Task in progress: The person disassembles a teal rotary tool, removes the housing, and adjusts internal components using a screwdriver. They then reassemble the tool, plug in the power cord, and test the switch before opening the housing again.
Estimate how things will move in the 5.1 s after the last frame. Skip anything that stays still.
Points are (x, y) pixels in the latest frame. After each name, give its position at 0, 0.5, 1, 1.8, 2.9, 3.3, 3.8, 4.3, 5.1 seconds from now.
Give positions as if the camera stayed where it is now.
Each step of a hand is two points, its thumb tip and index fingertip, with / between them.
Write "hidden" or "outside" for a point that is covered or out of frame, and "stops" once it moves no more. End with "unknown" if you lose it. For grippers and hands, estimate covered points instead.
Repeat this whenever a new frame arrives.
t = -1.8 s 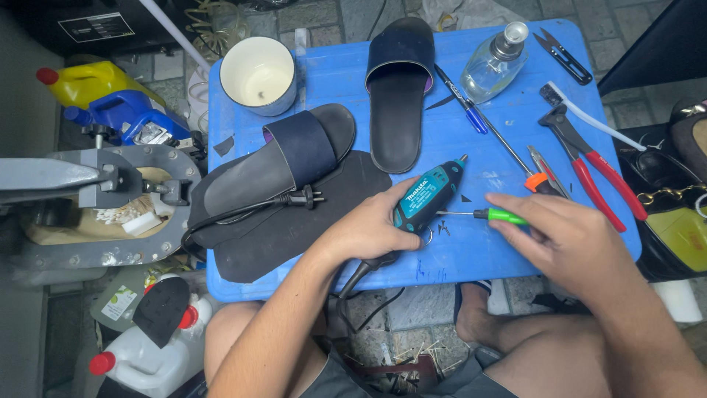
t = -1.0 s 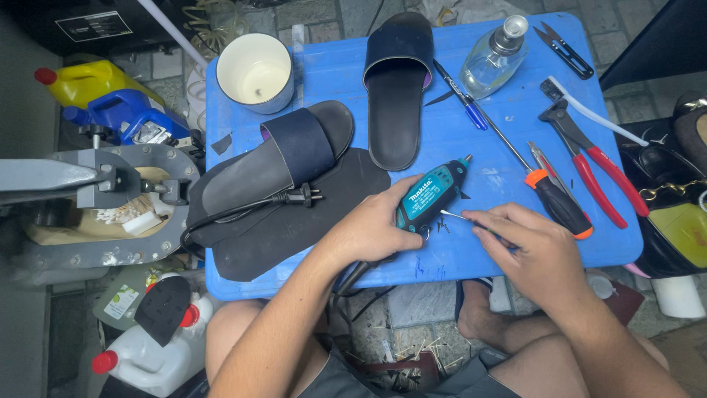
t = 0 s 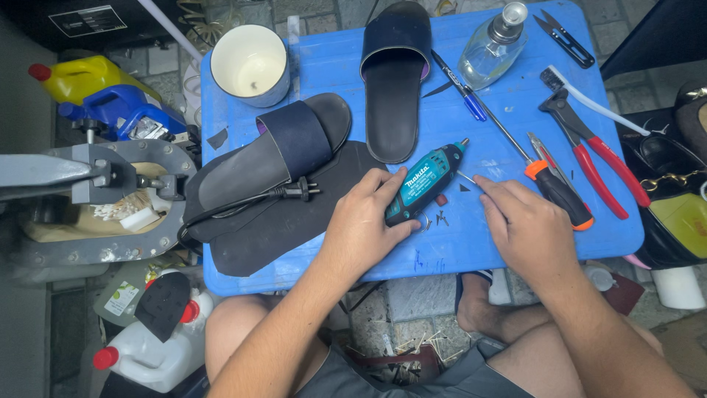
teal rotary tool body with motor: (428, 185) (426, 183) (425, 185) (417, 193) (411, 192) (412, 192) (419, 192) (424, 200) (428, 205)
teal housing cover half: (420, 180) (418, 177) (417, 178) (393, 167) (382, 155) (388, 146) (391, 149) (377, 139) (361, 152)
small green-handled screwdriver: (477, 185) (494, 194) (484, 196) (479, 185) (466, 174) (461, 170) (478, 161) (491, 172) (502, 183)
left hand: (417, 230)/(403, 168) (416, 227)/(402, 163) (419, 227)/(399, 167) (380, 177)/(394, 176) (362, 149)/(389, 164) (368, 143)/(395, 155) (373, 151)/(393, 159) (372, 182)/(357, 142) (392, 261)/(383, 205)
right hand: (484, 202)/(477, 181) (481, 199)/(482, 178) (450, 200)/(465, 166) (447, 190)/(463, 155) (446, 186)/(424, 151) (450, 183)/(423, 144) (459, 180)/(440, 136) (464, 188)/(454, 152) (469, 199)/(460, 159)

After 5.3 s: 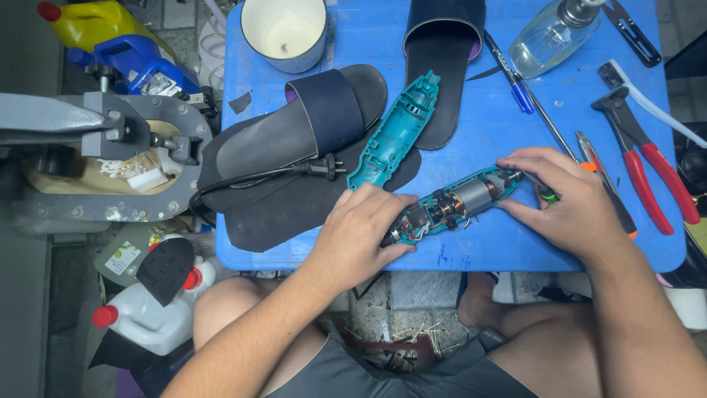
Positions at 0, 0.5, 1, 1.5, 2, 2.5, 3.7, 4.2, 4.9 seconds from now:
teal rotary tool body with motor: (457, 203) (464, 205) (463, 207) (464, 204) (462, 205) (463, 207) (464, 203) (459, 203) (442, 210)
small green-handled screwdriver: (545, 192) (565, 193) (556, 207) (506, 233) (495, 231) (532, 201) (536, 194) hidden hidden
left hand: (408, 253)/(415, 195) (415, 260)/(423, 205) (418, 262)/(423, 204) (417, 262)/(422, 203) (415, 263)/(417, 209) (417, 264)/(417, 218) (422, 258)/(421, 201) (422, 256)/(417, 200) (402, 213)/(404, 200)
right hand: (503, 205)/(504, 162) (531, 203)/(544, 154) (545, 215)/(563, 186) (503, 248)/(512, 226) (493, 240)/(504, 224) (534, 204)/(544, 194) (545, 197)/(558, 188) (441, 247)/(432, 216) (440, 227)/(429, 204)

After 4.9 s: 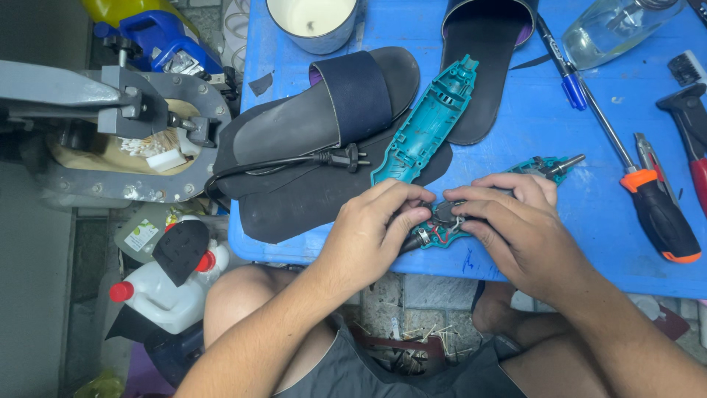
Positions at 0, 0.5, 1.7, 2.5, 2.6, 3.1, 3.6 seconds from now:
left hand: (425, 213)/(428, 199) (416, 195)/(432, 181) (414, 198)/(423, 183) (421, 219)/(424, 196) (419, 217)/(422, 195) (413, 208)/(413, 192) (288, 87)/(281, 77)
right hand: (465, 230)/(455, 205) (467, 229)/(454, 198) (471, 217)/(468, 204) (459, 228)/(451, 209) (460, 228)/(454, 208) (460, 233)/(453, 202) (471, 240)/(479, 188)

